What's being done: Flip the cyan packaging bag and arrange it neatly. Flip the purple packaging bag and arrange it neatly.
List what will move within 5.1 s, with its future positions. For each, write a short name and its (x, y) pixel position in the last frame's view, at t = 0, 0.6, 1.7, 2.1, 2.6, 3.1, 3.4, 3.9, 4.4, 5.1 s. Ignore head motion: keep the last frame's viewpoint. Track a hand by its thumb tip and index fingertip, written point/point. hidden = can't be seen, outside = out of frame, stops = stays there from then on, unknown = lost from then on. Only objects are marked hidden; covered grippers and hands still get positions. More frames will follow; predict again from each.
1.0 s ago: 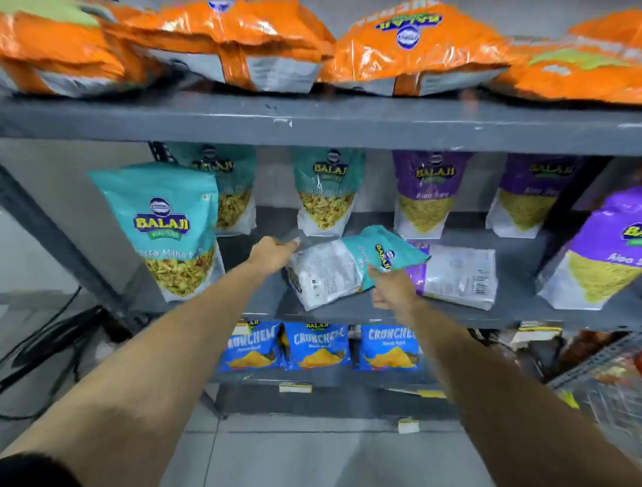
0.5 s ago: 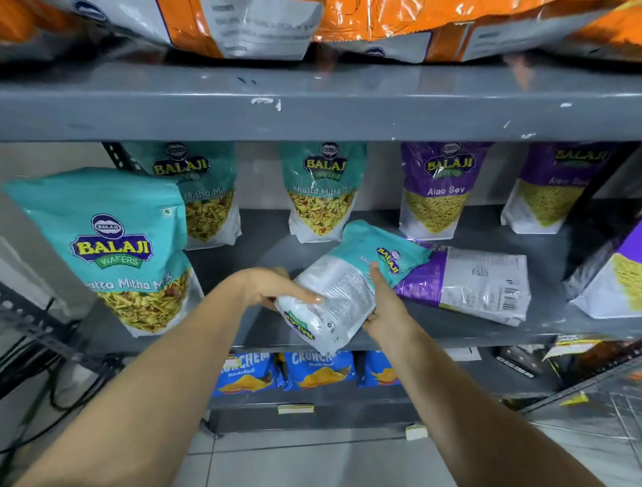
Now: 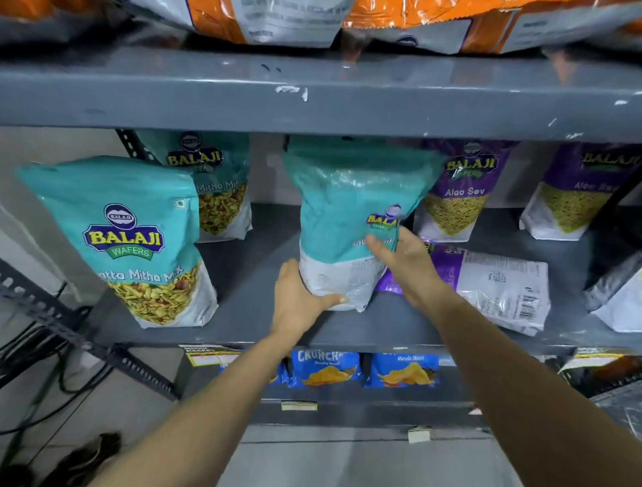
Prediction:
cyan Balaji snack bag: (351, 226) (349, 235) (335, 226) stops
purple Aloo Sev bag: (480, 284) (480, 284) (480, 284) (480, 284) (464, 277) (501, 222) (506, 224) (500, 230) (499, 231) (517, 228)
left hand: (348, 299)/(311, 272) (307, 289)/(302, 295) (302, 190)/(303, 179) (341, 286)/(328, 303) (475, 291)/(464, 298) (489, 268)/(471, 252) (472, 262)/(437, 274) (506, 324)/(459, 266) (465, 308)/(462, 283) (495, 183)/(489, 172)
right hand: (366, 241)/(365, 232) (383, 255)/(368, 255) (356, 193)/(354, 183) (454, 260)/(467, 255) (490, 263)/(486, 276) (531, 273)/(527, 253) (517, 281)/(512, 258) (506, 267)/(497, 263) (527, 275)/(495, 241) (590, 176)/(558, 171)

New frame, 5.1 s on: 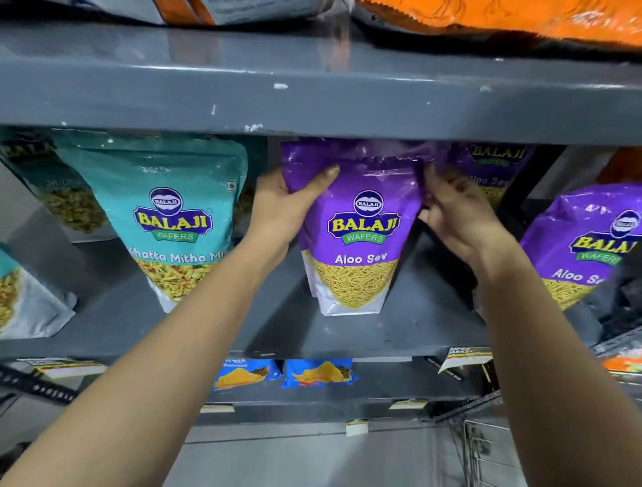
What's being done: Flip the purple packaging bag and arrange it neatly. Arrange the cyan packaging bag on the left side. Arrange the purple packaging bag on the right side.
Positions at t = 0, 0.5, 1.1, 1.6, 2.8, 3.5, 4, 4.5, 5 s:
cyan Balaji snack bag: (169, 216) (169, 216) (169, 216) (177, 217) (152, 246) stops
purple Aloo Sev bag: (359, 227) (375, 233) (367, 241) stops
cyan Balaji snack bag: (27, 299) (27, 299) (27, 299) (27, 299) outside outside hidden hidden hidden
purple Aloo Sev bag: (584, 246) (584, 246) (584, 246) (584, 246) (584, 246) (584, 246) (584, 246) (567, 248) (574, 256)
left hand: (335, 178)/(327, 166) (356, 315)/(340, 273) (271, 329)/(259, 311) (179, 284)/(167, 263) outside (52, 342)/(35, 353) (440, 367)/(433, 362) (526, 323)/(495, 284) (544, 329)/(489, 280)
right hand: (421, 171)/(408, 165) (380, 309)/(383, 275) (407, 336)/(420, 323) (183, 299)/(229, 257) outside/(56, 286) (127, 383)/(126, 374) (515, 346)/(533, 349) (539, 329)/(558, 292) (538, 331)/(555, 295)

